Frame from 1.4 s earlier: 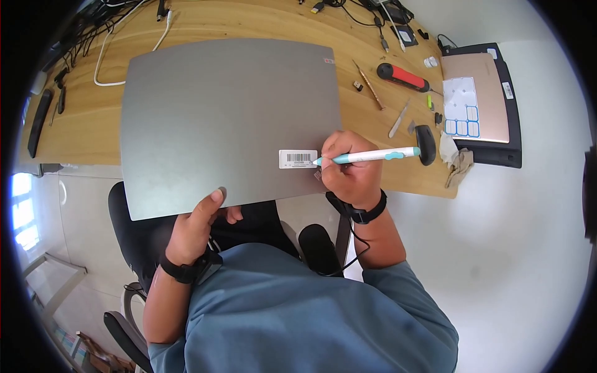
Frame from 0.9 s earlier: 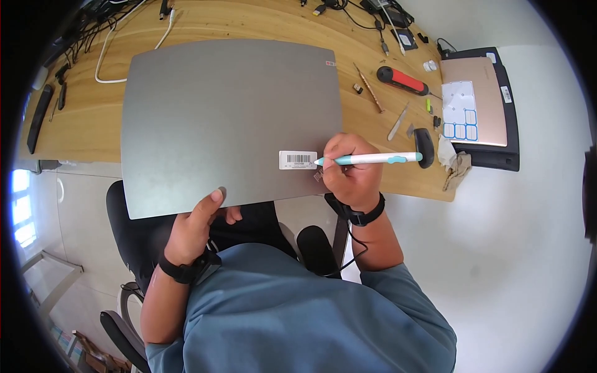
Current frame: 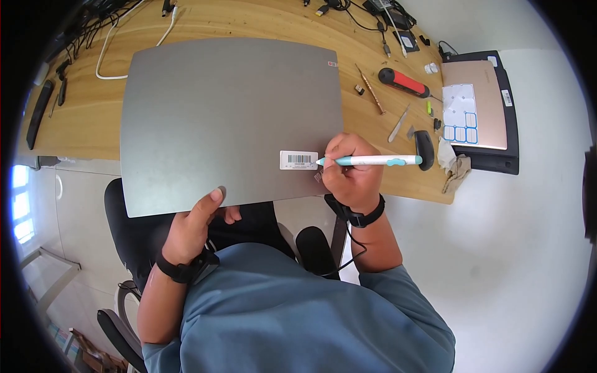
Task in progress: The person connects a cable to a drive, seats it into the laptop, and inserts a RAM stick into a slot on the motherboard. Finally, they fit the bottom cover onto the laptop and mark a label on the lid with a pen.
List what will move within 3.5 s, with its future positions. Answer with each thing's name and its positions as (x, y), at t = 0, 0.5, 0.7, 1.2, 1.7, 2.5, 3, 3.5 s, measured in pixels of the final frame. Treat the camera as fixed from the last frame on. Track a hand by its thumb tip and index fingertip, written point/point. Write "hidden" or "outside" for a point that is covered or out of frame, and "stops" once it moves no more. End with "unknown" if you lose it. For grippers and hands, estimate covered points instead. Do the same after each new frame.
white and teal pen: (370, 160) (371, 160) (373, 159) (371, 158) (369, 162) (455, 133) (440, 149) (453, 164)
left hand: (218, 188)/(234, 195) (218, 189)/(233, 195) (217, 189)/(233, 195) (216, 188)/(235, 197) (218, 188)/(235, 197) (204, 195)/(218, 198) (151, 219)/(113, 172) (129, 203)/(118, 153)
right hand: (324, 163)/(333, 160) (325, 163)/(334, 159) (325, 163)/(335, 159) (325, 162)/(334, 161) (327, 165)/(333, 161) (436, 145)/(434, 146) (441, 157)/(446, 156) (355, 176)/(349, 140)

